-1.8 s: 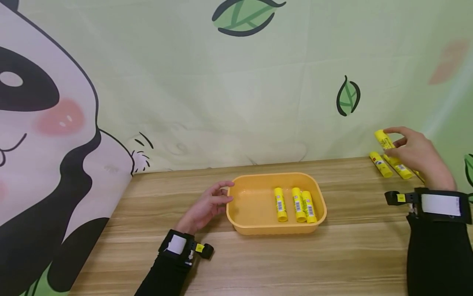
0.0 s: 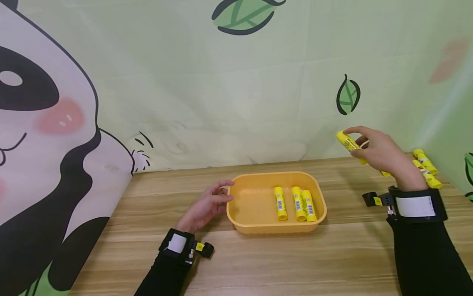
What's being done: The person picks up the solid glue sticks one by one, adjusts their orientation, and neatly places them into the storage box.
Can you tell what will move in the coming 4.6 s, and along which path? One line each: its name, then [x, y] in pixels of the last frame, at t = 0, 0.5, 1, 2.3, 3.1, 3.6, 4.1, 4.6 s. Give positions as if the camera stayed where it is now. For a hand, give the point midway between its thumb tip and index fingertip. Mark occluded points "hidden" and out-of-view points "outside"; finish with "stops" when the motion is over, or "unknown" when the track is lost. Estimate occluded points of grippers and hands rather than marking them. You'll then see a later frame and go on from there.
yellow glue stick: [351, 146] [345, 149] [342, 150] [320, 154] [311, 159] [308, 161] [303, 162] [301, 162]
right hand: [337, 142] [331, 144] [328, 145] [309, 152] [300, 158] [297, 160] [292, 162] [290, 162]

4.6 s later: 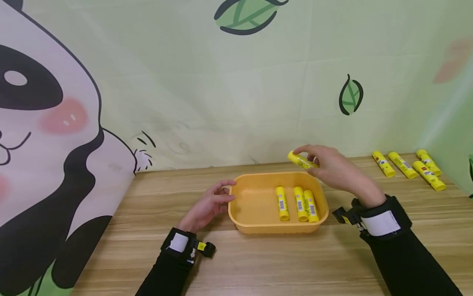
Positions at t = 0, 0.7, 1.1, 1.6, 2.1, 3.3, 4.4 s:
yellow glue stick: [303, 162] [293, 168] [287, 169] [277, 175] [273, 182] [281, 205] [281, 204]
right hand: [292, 162] [282, 168] [277, 170] [266, 177] [264, 184] [272, 192] [268, 194]

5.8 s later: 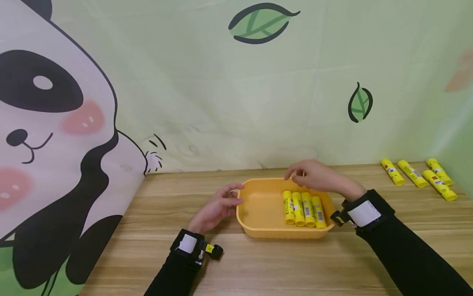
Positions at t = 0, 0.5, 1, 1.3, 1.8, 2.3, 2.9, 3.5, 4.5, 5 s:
right hand: [283, 178] [292, 173] [300, 170] [304, 168] [323, 156] [349, 147] [368, 143] [373, 145] [372, 155] [372, 158]

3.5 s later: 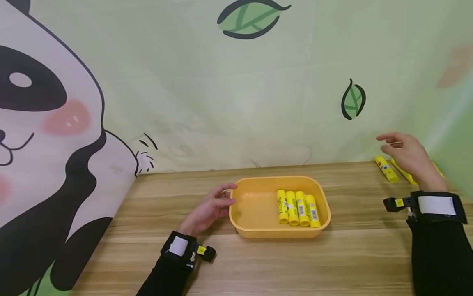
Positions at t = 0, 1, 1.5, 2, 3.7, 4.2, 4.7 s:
right hand: [366, 142] [366, 152] [366, 156] [361, 160] unknown

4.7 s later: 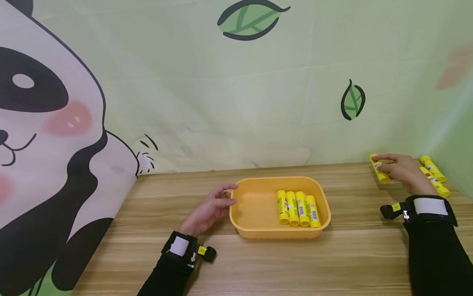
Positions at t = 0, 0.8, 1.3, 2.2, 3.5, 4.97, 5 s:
yellow glue stick: [380, 169] [373, 161] [370, 159] [365, 155] [345, 156] [324, 163] [323, 163]
right hand: [363, 162] [355, 155] [352, 153] [347, 150] [327, 153] [307, 160] [307, 161]

